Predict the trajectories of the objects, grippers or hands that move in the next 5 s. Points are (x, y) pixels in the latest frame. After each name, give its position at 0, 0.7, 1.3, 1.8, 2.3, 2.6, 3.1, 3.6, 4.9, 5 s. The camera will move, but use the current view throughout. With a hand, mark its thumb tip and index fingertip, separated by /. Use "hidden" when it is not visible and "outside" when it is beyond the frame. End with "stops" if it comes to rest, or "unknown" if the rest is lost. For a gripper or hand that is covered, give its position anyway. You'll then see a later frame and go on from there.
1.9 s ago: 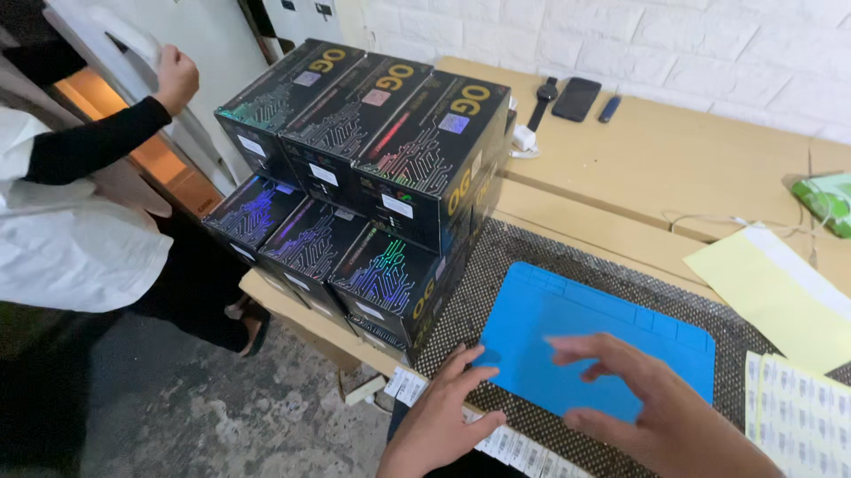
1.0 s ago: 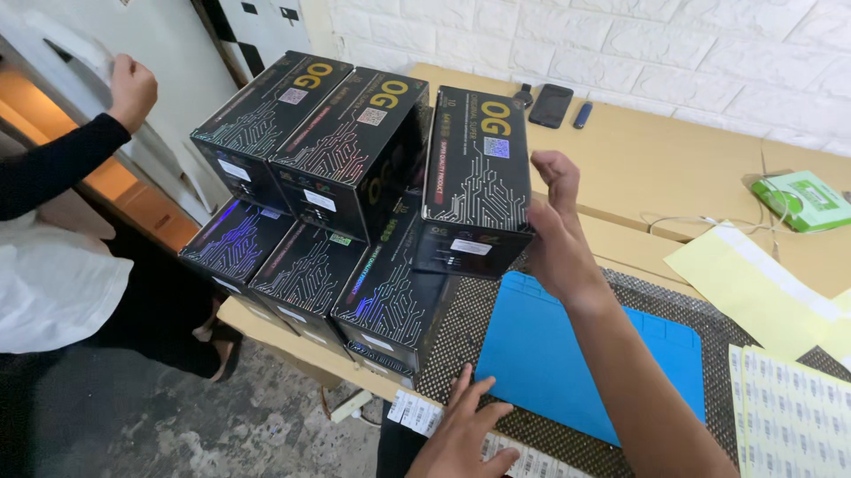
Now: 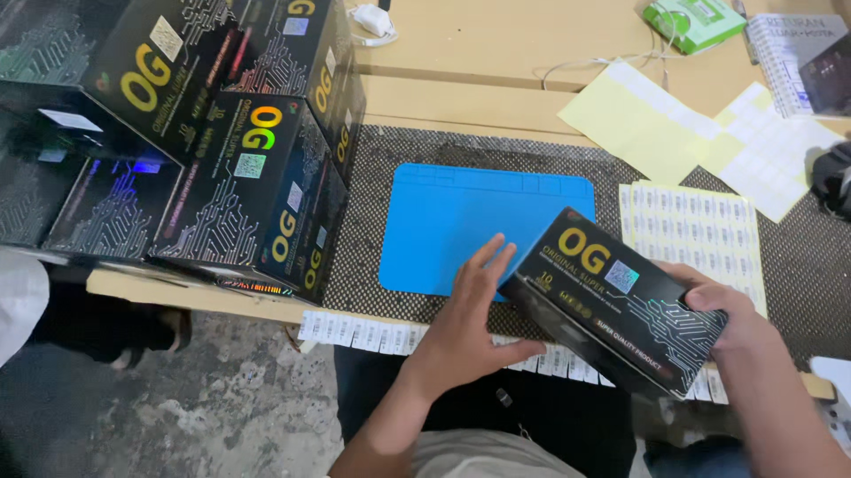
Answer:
black OG cardboard box: (616, 303) (546, 288) (563, 257) (561, 278) (569, 298) (572, 298) (599, 316) (526, 260) stops
blue silicone mat: (481, 230) (481, 230) (481, 223) (487, 230) (496, 235) (498, 237) (511, 249) stops
left hand: (541, 349)/(517, 257) (499, 341)/(473, 241) (446, 294)/(414, 245) (444, 299)/(418, 246) (435, 292)/(429, 250) (435, 295)/(418, 250) (433, 312)/(430, 288) (477, 305)/(441, 247) (515, 356)/(529, 312) (516, 357)/(528, 314)
right hand: (689, 308)/(632, 279) (595, 355)/(603, 247) (604, 320)/(624, 227) (598, 345)/(626, 253) (608, 364)/(633, 269) (614, 356)/(629, 260) (641, 384)/(668, 280) (562, 335)/(591, 224) (536, 314)/(504, 231) (547, 298)/(506, 234)

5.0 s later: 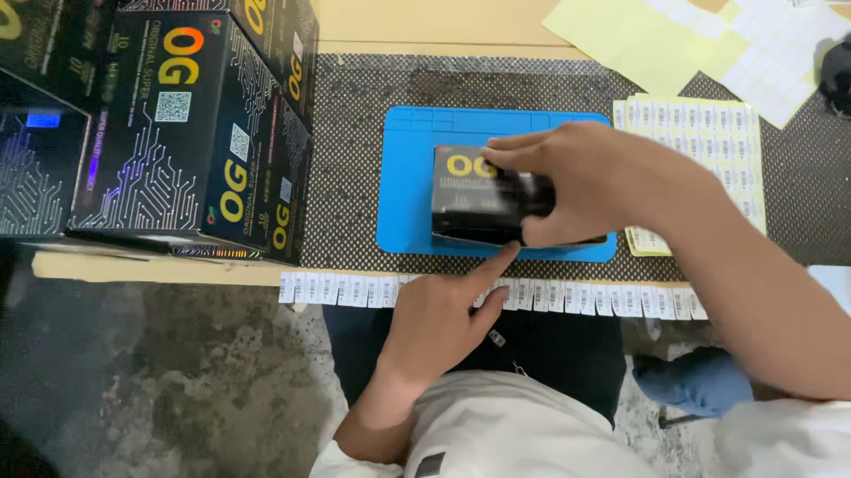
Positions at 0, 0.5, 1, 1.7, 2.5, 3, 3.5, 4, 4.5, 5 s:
black OG cardboard box: (516, 199) (510, 195) (528, 176) (529, 199) (527, 196) (532, 180) (509, 188) (524, 182) stops
left hand: (506, 300)/(516, 253) (511, 298)/(514, 242) (538, 183)/(527, 110) (529, 191)/(519, 134) (519, 193)/(514, 141) (433, 187)/(460, 165) (444, 267)/(405, 203) (479, 296)/(443, 230) (496, 297)/(484, 251) (520, 319)/(523, 280)
right hand: (536, 235)/(488, 168) (542, 180)/(501, 153) (567, 227)/(546, 212) (533, 255)/(533, 239) (541, 252)/(536, 243) (633, 237)/(632, 221) (615, 249)/(619, 233) (617, 249)/(625, 219) (545, 216)/(537, 175) (516, 221)/(520, 174)

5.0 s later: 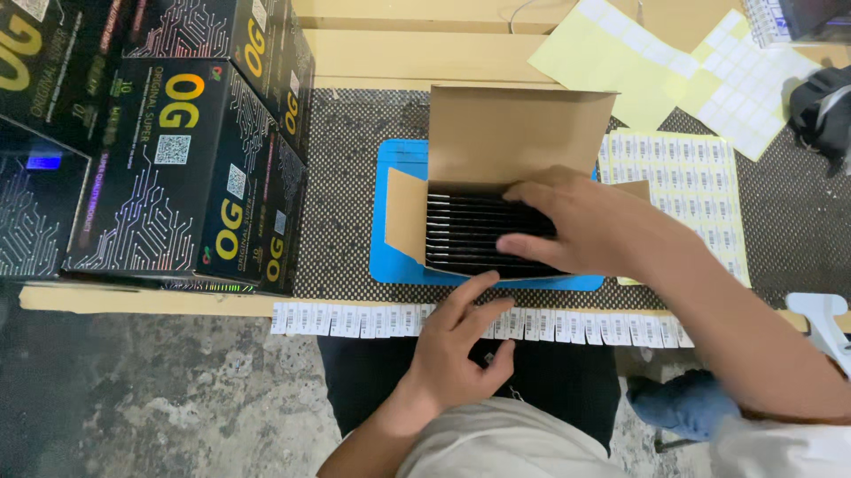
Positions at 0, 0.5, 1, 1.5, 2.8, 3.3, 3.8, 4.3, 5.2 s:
black OG cardboard box: (505, 216) (513, 219) (547, 216) (397, 174) (331, 69) stops
stack of black OG pouches: (495, 231) (489, 229) (550, 207) (617, 184) (461, 139) (519, 206) (378, 205) (330, 201) (337, 210)
left hand: (511, 347)/(513, 309) (499, 353)/(497, 362) (523, 339)/(433, 215) (367, 237)/(327, 188) (320, 190)/(366, 174) (398, 192)/(396, 165) (329, 252)/(329, 216) (314, 259)/(286, 223) (357, 394)/(317, 351)
right hand: (505, 251)/(509, 205) (498, 287)/(487, 205) (525, 260)/(525, 177) (644, 186)/(614, 179) (465, 127)/(462, 148) (525, 196)/(522, 202) (369, 186)/(378, 200) (337, 167)/(343, 187) (364, 264)/(367, 210)

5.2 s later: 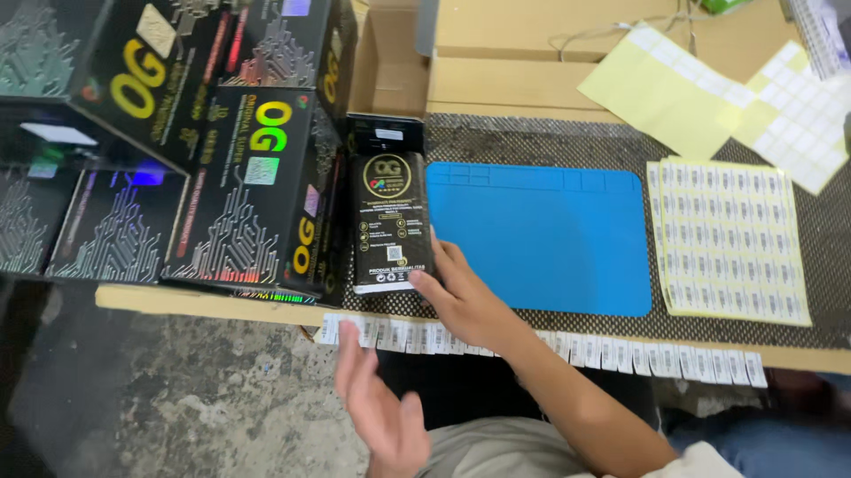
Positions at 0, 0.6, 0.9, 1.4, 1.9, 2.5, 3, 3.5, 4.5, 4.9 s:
black OG pouch: (391, 219) (581, 271) (606, 291) (593, 325) (549, 260) (531, 263) stops
phone screen with orange flex cable: hidden hidden hidden hidden (717, 298) (535, 228) (530, 231) (536, 227) (571, 240) (575, 244)
left hand: (408, 403)/(371, 359) (605, 326)/(519, 221) (578, 335)/(597, 254) (545, 335)/(614, 293) (590, 337)/(576, 246) (550, 333)/(582, 249) (534, 300)/(570, 240) (537, 283)/(570, 229) (572, 321)/(598, 265) (581, 331)/(592, 264)
right hand: (415, 277)/(416, 225) (530, 353)/(526, 292) (706, 330)/(691, 301) (622, 340)/(600, 336) (797, 312)/(800, 334) (631, 287)/(586, 299) (541, 334)/(555, 369) (539, 325)/(551, 349) (573, 349)/(579, 325) (585, 341)/(586, 330)

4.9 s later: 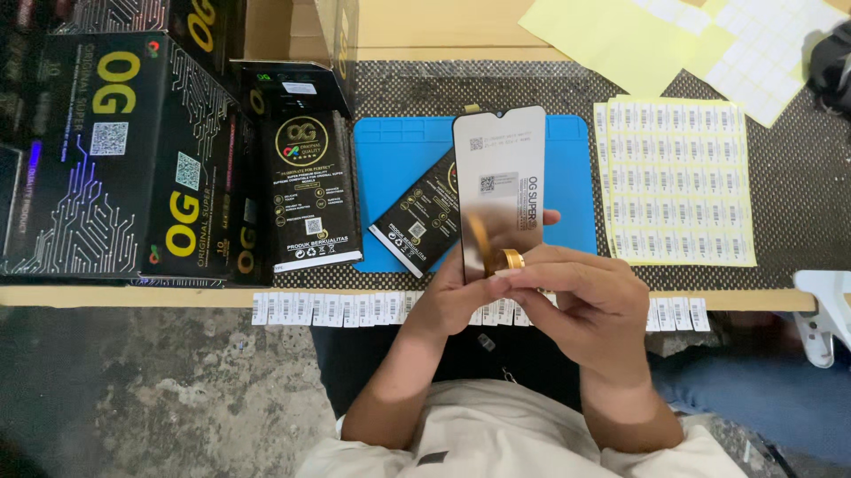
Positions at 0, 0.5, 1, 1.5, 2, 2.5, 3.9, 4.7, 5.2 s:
phone screen with orange flex cable: (501, 194) (475, 198) (516, 186) (566, 204) (587, 200) (597, 222) (557, 218) (511, 149) (560, 209)
clear printed protective film: hidden hidden hidden (566, 204) (587, 200) (597, 222) (557, 218) (482, 204) (590, 289)
left hand: (513, 288)/(525, 215) (491, 248)/(494, 195) (503, 265)/(491, 188) (522, 263)/(518, 198) (541, 285)/(547, 247) (516, 276)/(523, 258) (489, 279)/(466, 194) (481, 229)/(460, 198) (490, 284)/(492, 237)
right hand: (511, 299)/(508, 288) (470, 284)/(522, 209) (511, 284)/(514, 216) (578, 209)/(559, 201) (636, 184)/(654, 148) (677, 164)/(674, 163) (664, 198)/(663, 182) (509, 263)/(501, 263) (705, 281)/(689, 278)

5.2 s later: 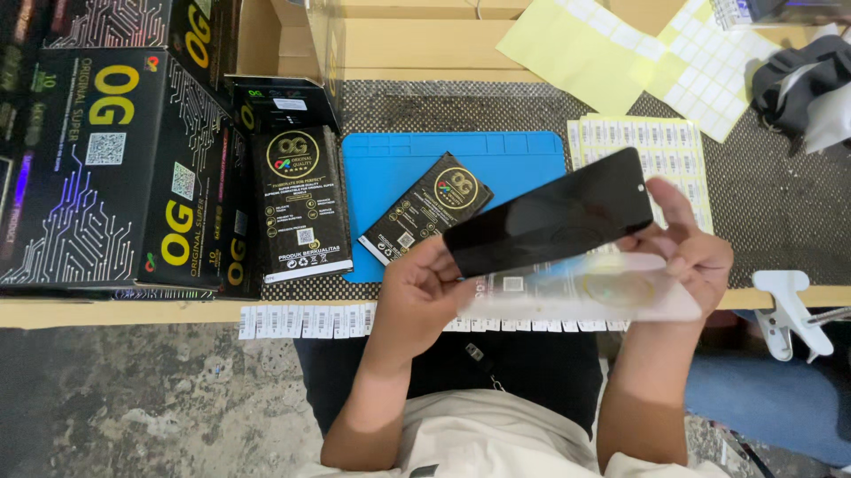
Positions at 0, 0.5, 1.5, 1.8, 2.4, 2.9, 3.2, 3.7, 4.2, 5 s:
phone screen with orange flex cable: (548, 215) (535, 242) (524, 250) (527, 281) (522, 290) (533, 279) (528, 282) (543, 309) (511, 179) (530, 201)
clear printed protective film: (578, 289) (556, 326) (527, 254) (528, 282) (522, 290) (533, 263) (532, 244) (560, 270) (514, 173) (530, 201)
left hand: (485, 287)/(486, 242) (462, 305)/(442, 257) (438, 274)/(432, 231) (439, 283)/(454, 235) (440, 282)/(455, 244) (460, 255)/(462, 269) (454, 260)/(453, 275) (483, 285)/(479, 297) (467, 244)/(463, 232) (508, 275)/(498, 231)
right hand: (682, 279)/(667, 278) (641, 320)/(626, 322) (639, 287)/(640, 272) (609, 319)/(622, 311) (607, 345)/(604, 348) (627, 253)/(628, 248) (624, 229)/(627, 226) (666, 244)/(666, 244) (592, 302)/(586, 256) (585, 216)/(564, 210)

